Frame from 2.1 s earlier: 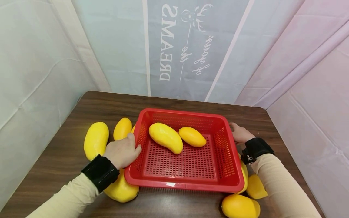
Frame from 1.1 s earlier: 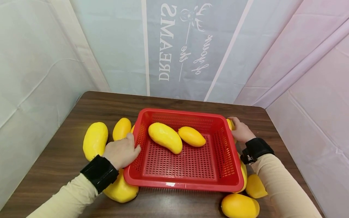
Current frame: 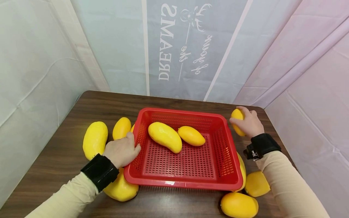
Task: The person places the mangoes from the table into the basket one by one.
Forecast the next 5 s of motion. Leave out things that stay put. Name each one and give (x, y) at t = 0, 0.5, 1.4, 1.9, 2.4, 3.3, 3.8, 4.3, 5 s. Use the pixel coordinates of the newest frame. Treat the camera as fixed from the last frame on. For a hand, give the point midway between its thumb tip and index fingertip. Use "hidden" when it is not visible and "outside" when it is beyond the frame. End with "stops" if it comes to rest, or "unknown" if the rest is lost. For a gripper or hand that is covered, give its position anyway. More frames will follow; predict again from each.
small orange-yellow mango: (238, 122) (227, 118) (208, 128) (206, 132) (205, 135) (203, 137) stops
right hand: (238, 113) (226, 108) (205, 120) (203, 126) (201, 131) (201, 133) (201, 134) stops

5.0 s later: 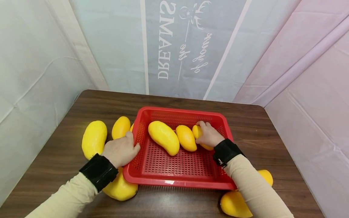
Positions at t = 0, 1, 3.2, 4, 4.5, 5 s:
small orange-yellow mango: (264, 179) (264, 179) (257, 185) (256, 183) (260, 174) (257, 161)
right hand: (199, 134) (210, 129) (258, 186) (257, 187) (262, 176) (257, 163)

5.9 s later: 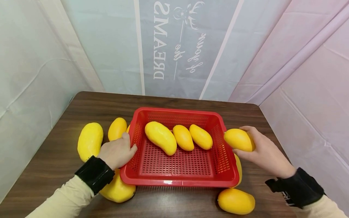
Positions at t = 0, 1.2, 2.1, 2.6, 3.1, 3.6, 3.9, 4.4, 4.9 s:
small orange-yellow mango: (239, 140) (208, 134) (178, 139) (167, 143) (158, 149) (156, 150) (155, 151) (152, 151) (152, 152)
right hand: (241, 140) (206, 132) (174, 139) (164, 144) (155, 150) (154, 147) (151, 147) (148, 150) (148, 150)

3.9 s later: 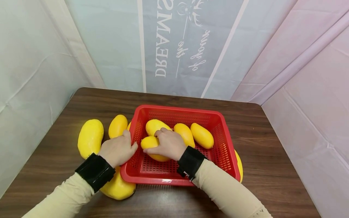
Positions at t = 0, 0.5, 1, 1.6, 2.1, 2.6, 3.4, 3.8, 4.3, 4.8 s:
small orange-yellow mango: (155, 149) (153, 149) (153, 150) (155, 152) (155, 152) (153, 155) stops
right hand: (152, 146) (148, 148) (148, 148) (149, 149) (149, 148) (150, 149) (170, 144) (180, 145) (194, 144) (213, 142)

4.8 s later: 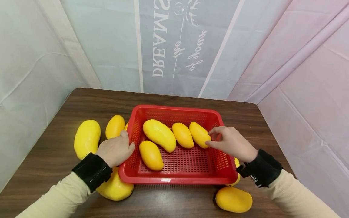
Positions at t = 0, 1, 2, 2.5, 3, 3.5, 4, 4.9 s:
large yellow mango: (237, 170) (237, 170) hidden hidden (238, 169) (239, 164) (242, 159) (243, 149)
right hand: (210, 141) (235, 144) unknown

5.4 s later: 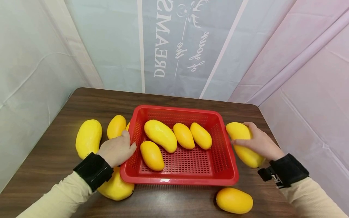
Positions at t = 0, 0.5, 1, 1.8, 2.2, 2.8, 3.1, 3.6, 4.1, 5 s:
large yellow mango: (245, 145) (238, 142) (226, 142) (206, 145) (196, 148) (189, 155) (187, 157) stops
right hand: (242, 133) (234, 130) (222, 131) (200, 137) (191, 146) (185, 154) (184, 158) (184, 160) (183, 160) (188, 155)

